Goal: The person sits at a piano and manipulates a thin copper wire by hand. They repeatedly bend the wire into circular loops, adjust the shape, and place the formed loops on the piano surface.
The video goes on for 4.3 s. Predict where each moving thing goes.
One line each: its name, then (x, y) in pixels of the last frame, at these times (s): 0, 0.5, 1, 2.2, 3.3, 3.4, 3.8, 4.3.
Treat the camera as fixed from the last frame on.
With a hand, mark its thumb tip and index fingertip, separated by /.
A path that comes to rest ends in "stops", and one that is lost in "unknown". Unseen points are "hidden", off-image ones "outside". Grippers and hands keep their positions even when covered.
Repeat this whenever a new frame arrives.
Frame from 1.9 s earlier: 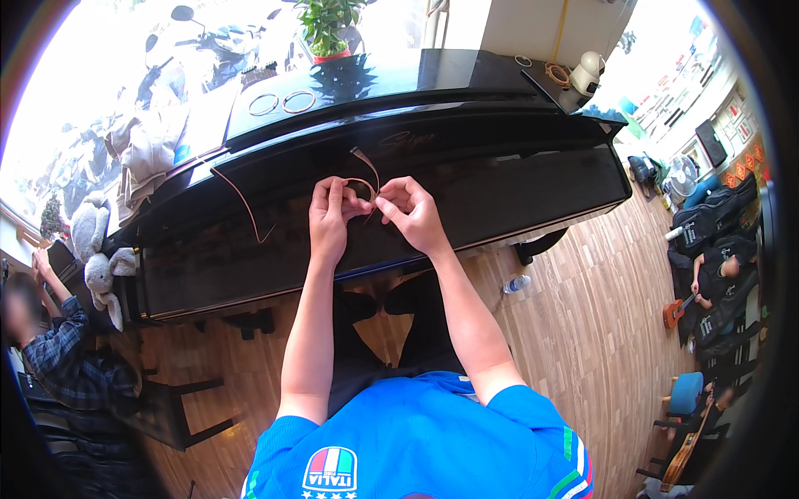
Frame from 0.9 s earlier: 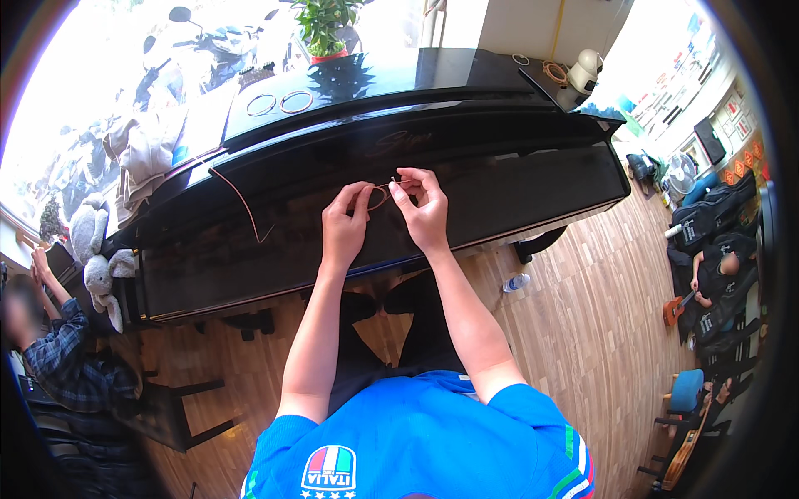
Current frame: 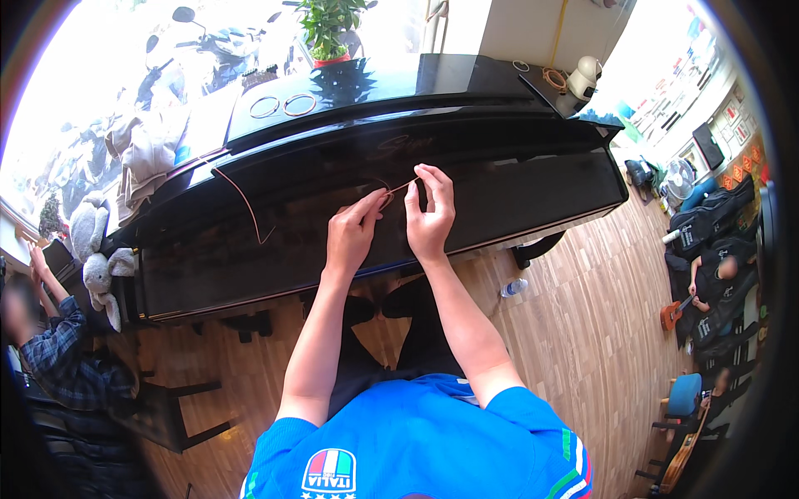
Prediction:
thin copper wire: (388, 192) (377, 188) (375, 188) (376, 196) (376, 196) (377, 197) (369, 200) (369, 198)
left hand: (380, 204)/(382, 189) (357, 192)/(364, 182) (354, 192)/(361, 183) (364, 196)/(373, 187) (364, 197)/(369, 194) (363, 196)/(369, 194) (356, 194)/(359, 190) (353, 193)/(355, 188)
right hand: (412, 185)/(418, 168) (390, 193)/(388, 193) (388, 189)/(393, 179) (380, 204)/(378, 190) (394, 192)/(389, 180) (392, 194)/(387, 186) (378, 214)/(376, 197) (379, 220)/(374, 195)

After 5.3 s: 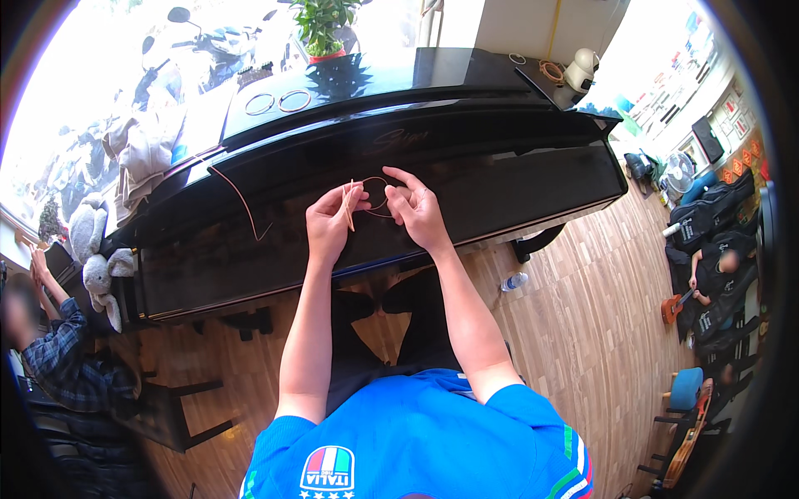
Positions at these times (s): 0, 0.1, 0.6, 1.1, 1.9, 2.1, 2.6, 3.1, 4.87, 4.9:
thin copper wire: (370, 196) (368, 197) (380, 203) (384, 220) (377, 213) (382, 216) (386, 224) (405, 201) (499, 262) (511, 261)
left hand: (357, 190)/(362, 184) (358, 190)/(363, 185) (369, 196)/(370, 185) (370, 197)/(373, 185) (361, 193)/(364, 180) (359, 190)/(365, 184) (367, 195)/(375, 195) (375, 206)/(381, 198) (386, 347)/(404, 310) (386, 349)/(401, 314)
right hand: (383, 196)/(383, 174) (375, 212)/(380, 178) (380, 195)/(376, 186) (391, 187)/(384, 187) (392, 197)/(389, 174) (401, 191)/(396, 172) (413, 206)/(405, 200) (454, 175)/(446, 191) (571, 240)/(561, 242) (567, 244)/(557, 247)

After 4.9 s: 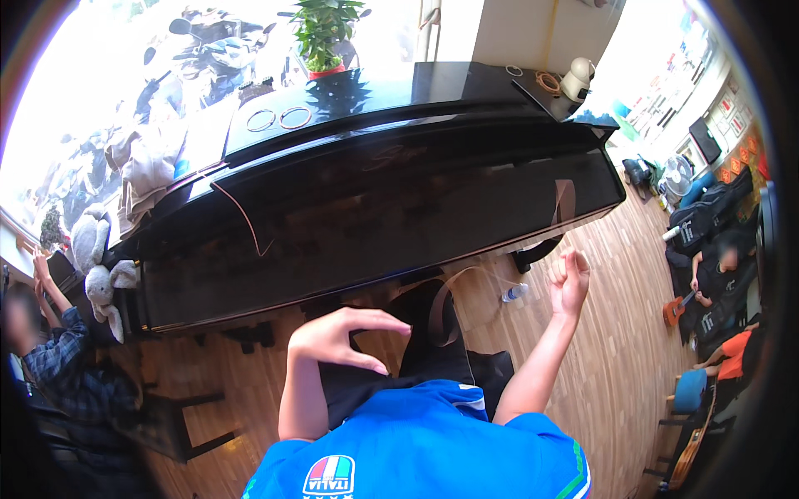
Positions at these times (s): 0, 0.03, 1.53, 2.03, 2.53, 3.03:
thin copper wire: (499, 274) (511, 274) (349, 331) (259, 255) (196, 203) (199, 213)
left hand: (388, 360)/(406, 324) (388, 362)/(403, 328) (209, 339)/(226, 358) (138, 342)/(156, 350) (117, 332)/(129, 339) (124, 336)/(134, 341)
right hand: (571, 251)/(561, 254) (566, 255)/(556, 259) (468, 300)/(459, 300) (404, 171)/(406, 167) (311, 91)/(312, 96) (310, 99)/(312, 104)

